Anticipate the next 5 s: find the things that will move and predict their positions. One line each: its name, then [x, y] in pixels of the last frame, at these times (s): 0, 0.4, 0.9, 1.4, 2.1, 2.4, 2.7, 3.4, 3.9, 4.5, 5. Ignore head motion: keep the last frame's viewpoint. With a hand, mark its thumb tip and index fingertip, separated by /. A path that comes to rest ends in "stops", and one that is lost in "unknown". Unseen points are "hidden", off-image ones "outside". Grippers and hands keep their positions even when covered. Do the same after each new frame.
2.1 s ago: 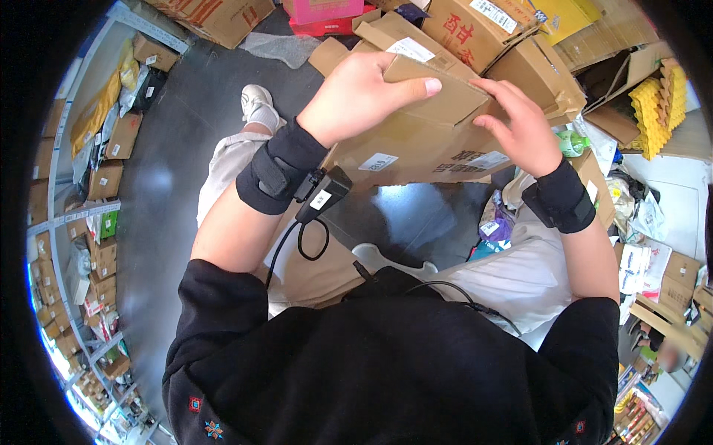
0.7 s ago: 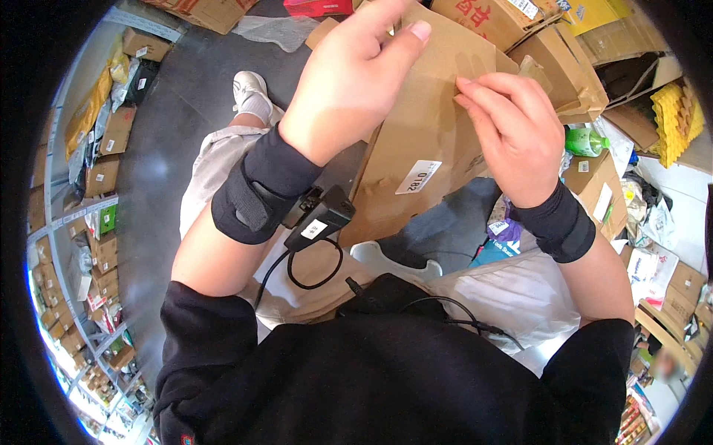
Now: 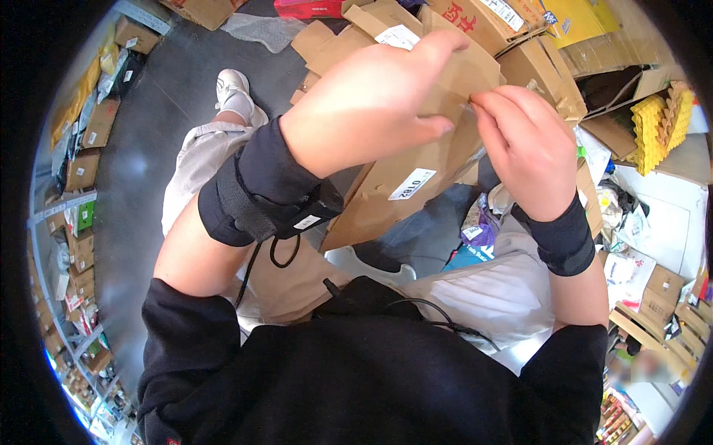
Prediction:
flattened brown cardboard box with white labels: [418, 156] [421, 168] [425, 177] [423, 168] [425, 173] [425, 174] [426, 167] [431, 166] [427, 167] [430, 157] [435, 165]
left hand: [442, 114]/[476, 38] [462, 118]/[490, 51] [464, 105]/[480, 48] [464, 97]/[485, 40] [466, 100]/[484, 41] [470, 98]/[483, 41] [461, 94]/[475, 36] [462, 95]/[454, 61] [456, 95]/[477, 45] [451, 83]/[465, 34] [461, 97]/[471, 47]
right hand: [484, 111]/[482, 97] [498, 115]/[496, 104] [496, 112]/[499, 98] [486, 108]/[486, 86] [485, 107]/[491, 95] [482, 110]/[488, 96] [483, 103]/[490, 85] [484, 96]/[483, 86] [472, 94]/[478, 89] [478, 91]/[489, 70] [475, 96]/[477, 81]

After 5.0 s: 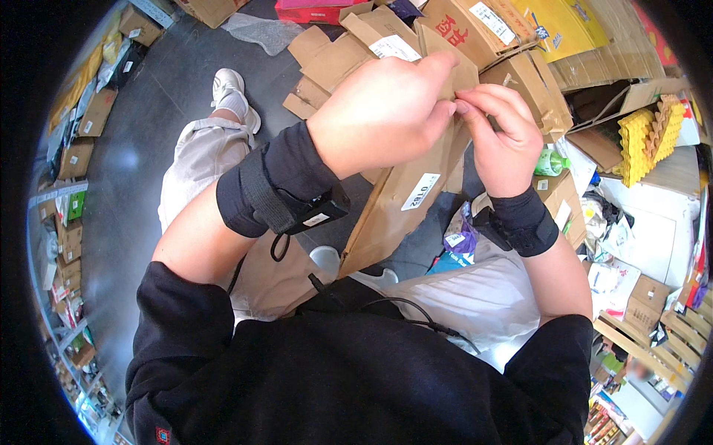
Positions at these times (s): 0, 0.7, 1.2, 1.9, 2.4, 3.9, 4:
flattened brown cardboard box with white labels: [418, 169] [419, 166] [422, 154] [426, 159] [427, 169] [433, 166] [433, 166]
left hand: [444, 106]/[456, 60] [437, 92]/[453, 54] [426, 89]/[438, 50] [432, 95]/[445, 55] [435, 122]/[454, 85] [431, 113]/[449, 68] [430, 113]/[449, 68]
right hand: [458, 105]/[461, 92] [453, 106]/[460, 100] [493, 99]/[496, 104] [457, 113]/[460, 91] [463, 106]/[470, 100] [463, 107]/[464, 98] [462, 107]/[463, 99]

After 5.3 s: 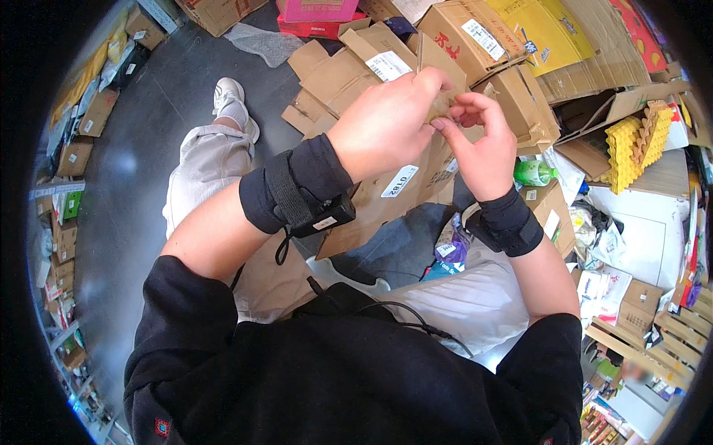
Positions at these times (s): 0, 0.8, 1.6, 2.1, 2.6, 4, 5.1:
flattened brown cardboard box with white labels: [414, 172] [409, 148] [418, 136] [420, 128] [423, 124] [424, 125] [406, 126]
short crumpled piece of packing tape: [442, 111] [420, 133] [534, 133] [530, 135] [529, 133] [532, 137] [537, 130]
left hand: [428, 122]/[440, 84] [421, 72]/[428, 64] [386, 57]/[395, 47] [381, 62]/[391, 52] [378, 63]/[387, 54] [382, 60]/[391, 50] [375, 59]/[388, 53]
right hand: [440, 120]/[455, 100] [436, 139]/[439, 132] [534, 134]/[537, 132] [532, 135]/[536, 139] [528, 132]/[533, 136] [537, 133]/[552, 141] [544, 118]/[547, 134]

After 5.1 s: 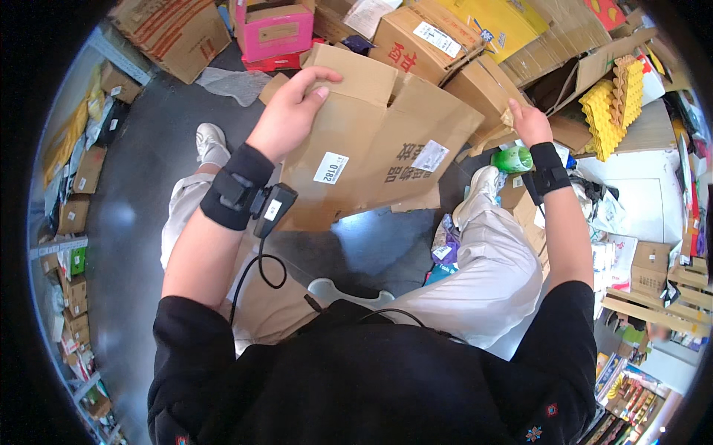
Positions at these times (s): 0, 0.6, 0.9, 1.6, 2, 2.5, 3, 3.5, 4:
flattened brown cardboard box with white labels: [368, 145] [393, 106] [432, 103] [409, 181] [386, 177] [377, 174] [387, 175] [405, 176] [438, 163]
long strip of brown packing tape: hidden hidden hidden hidden hidden hidden [389, 118] [397, 121] [402, 143]
left hand: [326, 89]/[338, 80] [250, 72]/[255, 58] [249, 83]/[256, 77] [386, 142]/[381, 108] [376, 132]/[368, 108] [367, 116]/[370, 104] [361, 124]/[377, 118] [372, 138]/[385, 132] [388, 202]/[406, 192]
right hand: [510, 103]/[518, 118] [538, 109]/[535, 97] [563, 104]/[570, 88] [436, 140]/[430, 107] [398, 124]/[403, 112] [384, 123]/[392, 119] [396, 122]/[399, 118] [409, 120]/[410, 116] [453, 92]/[456, 86]

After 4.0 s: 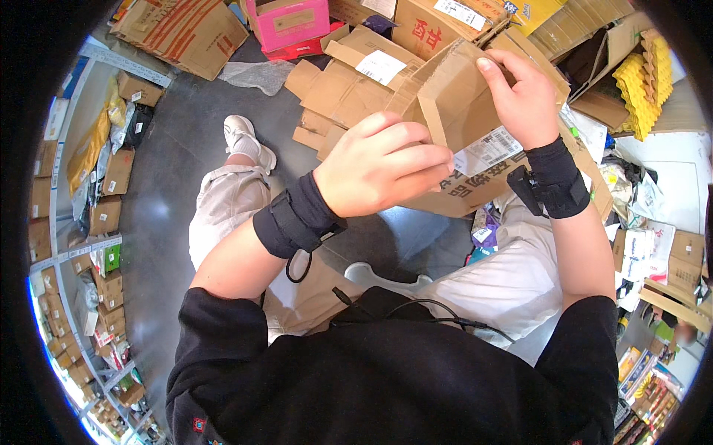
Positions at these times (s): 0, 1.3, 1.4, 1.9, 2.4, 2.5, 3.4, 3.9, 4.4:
flattened brown cardboard box with white labels: [474, 139] [449, 141] [450, 137] [453, 130] [452, 133] [452, 135] [451, 122] [464, 92] [443, 95]
long strip of brown packing tape: [432, 117] [439, 85] [436, 94] [373, 119] [352, 108] [349, 111] [256, 115] [208, 109] [297, 33]
left hand: [421, 181]/[439, 169] [424, 120]/[408, 127] [420, 127]/[400, 134] [330, 146]/[313, 149] [298, 142]/[284, 148] [294, 142]/[281, 147] [206, 149]/[200, 159] [200, 104]/[208, 105] [314, 45]/[318, 38]
right hand: [482, 61]/[486, 56] [491, 61]/[500, 54] [507, 55]/[515, 50] [566, 55]/[569, 57] [573, 58]/[572, 61] [571, 61]/[572, 64] [580, 65]/[577, 67] [588, 70]/[583, 73] [580, 62]/[573, 62]

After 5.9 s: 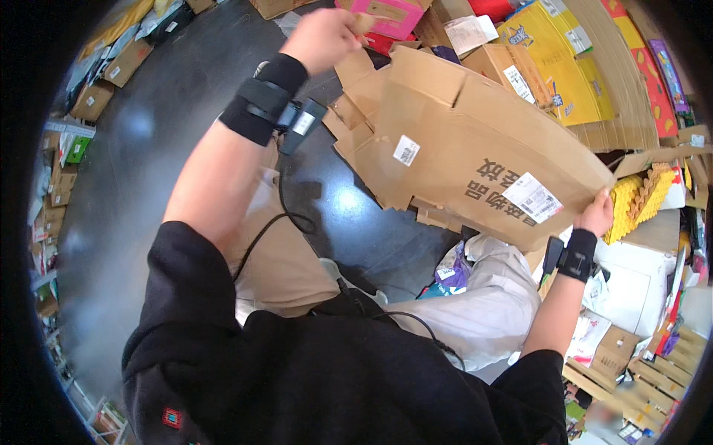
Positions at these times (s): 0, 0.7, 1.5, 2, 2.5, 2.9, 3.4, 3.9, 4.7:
flattened brown cardboard box with white labels: [479, 150] [440, 171] [477, 192] stops
long strip of brown packing tape: [363, 22] [442, 26] [496, 104] [486, 91] [502, 121] [504, 132] [488, 110] [479, 121] hidden
left hand: [357, 40]/[354, 25] [438, 45]/[446, 34] [498, 120]/[500, 117] [496, 119]/[495, 102] [498, 145]/[503, 132] [499, 151]/[507, 140] [487, 119]/[492, 124] [478, 115]/[485, 131] [477, 157]/[481, 141]
right hand: [602, 187]/[595, 182] [527, 131]/[527, 130] [498, 153]/[503, 137] [503, 153]/[483, 151] [504, 166]/[521, 142] [509, 164]/[516, 155] [514, 174]/[523, 165] [486, 176]/[490, 164] [505, 186]/[506, 179]

